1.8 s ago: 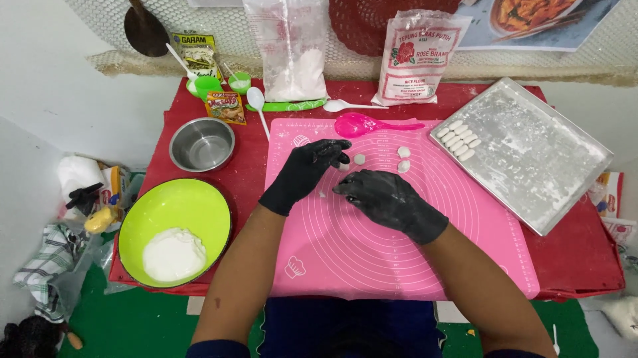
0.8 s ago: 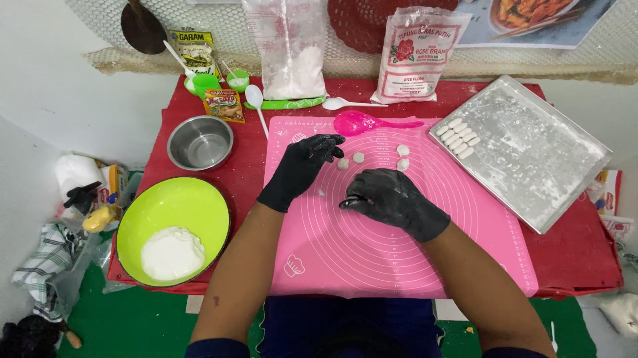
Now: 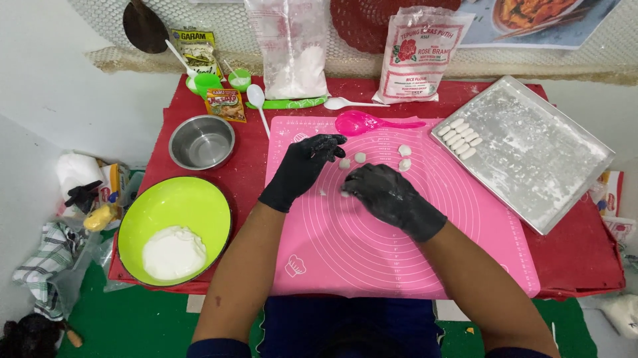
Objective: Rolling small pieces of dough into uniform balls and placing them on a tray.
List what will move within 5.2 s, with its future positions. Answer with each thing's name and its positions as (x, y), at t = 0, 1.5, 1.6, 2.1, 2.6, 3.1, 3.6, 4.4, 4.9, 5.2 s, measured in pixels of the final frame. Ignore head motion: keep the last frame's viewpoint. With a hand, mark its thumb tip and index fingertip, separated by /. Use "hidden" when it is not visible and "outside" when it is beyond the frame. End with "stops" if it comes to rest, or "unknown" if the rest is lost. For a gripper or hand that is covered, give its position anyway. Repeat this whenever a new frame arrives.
small white dough piece: (345, 194) (363, 201) (362, 194) (350, 202) hidden hidden hidden hidden (332, 203) (339, 197)
left hand: (332, 147)/(343, 137) (333, 148)/(345, 139) (333, 148)/(345, 138) (332, 147)/(345, 140) (328, 142)/(339, 137) (323, 148)/(320, 150) (324, 151)/(322, 154) stops
right hand: (349, 193)/(345, 191) (362, 210)/(364, 200) (358, 197)/(357, 193) (345, 203)/(339, 196) (340, 197)/(332, 191) (336, 191)/(324, 180) (336, 195)/(316, 188) (332, 204)/(322, 201) (327, 210)/(326, 199) (338, 193)/(340, 189)

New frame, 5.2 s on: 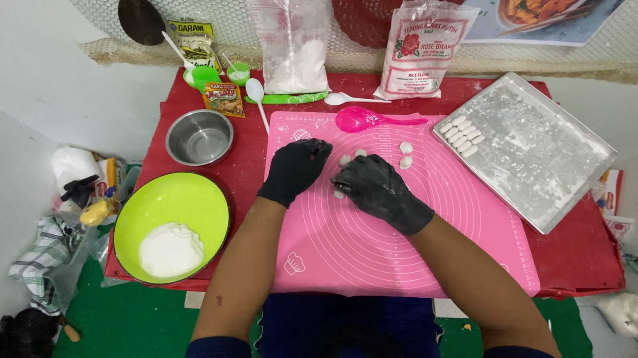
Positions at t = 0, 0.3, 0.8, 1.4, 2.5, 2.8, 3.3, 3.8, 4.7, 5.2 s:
right hand: (338, 190)/(340, 186) (334, 204)/(334, 199) (333, 208)/(336, 204) (337, 204)/(338, 199) (340, 212)/(344, 202) (340, 198)/(344, 193) (336, 206)/(338, 194) (336, 210)/(337, 199) (341, 200)/(337, 196) (341, 204)/(337, 197)

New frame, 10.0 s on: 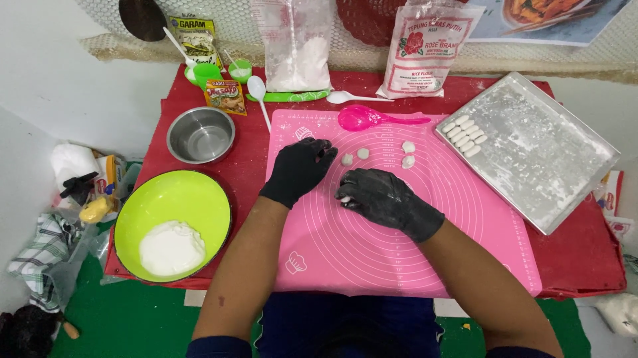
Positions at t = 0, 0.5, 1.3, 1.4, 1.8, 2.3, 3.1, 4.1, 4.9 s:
small white dough piece: (346, 200) (346, 199) (348, 194) (348, 185) (355, 176) hidden hidden hidden hidden
left hand: (334, 151)/(330, 143) (334, 151)/(329, 143) (334, 151)/(331, 143) (340, 151)/(341, 144) (350, 170)/(358, 163) (354, 177)/(355, 170) (352, 178)/(352, 172) (351, 168)/(357, 164) (356, 175)/(356, 168)
right hand: (342, 203)/(342, 195) (344, 199)/(336, 193) (343, 197)/(353, 195) (349, 187)/(347, 183) (350, 182)/(352, 168) (352, 177)/(351, 163) (351, 180)/(351, 166) (351, 171)/(349, 154) (350, 177)/(349, 162)

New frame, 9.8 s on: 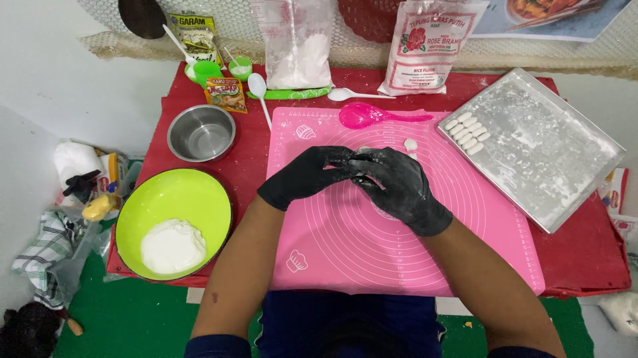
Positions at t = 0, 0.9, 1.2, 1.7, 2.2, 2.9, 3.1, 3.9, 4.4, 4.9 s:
left hand: (357, 171)/(360, 166) (354, 174)/(356, 165) (356, 174)/(357, 166) (356, 176)/(357, 171) (359, 186)/(358, 176) (357, 177)/(359, 171) (359, 179)/(361, 169) (362, 188)/(365, 173) (360, 183)/(360, 169) (358, 182)/(359, 173)

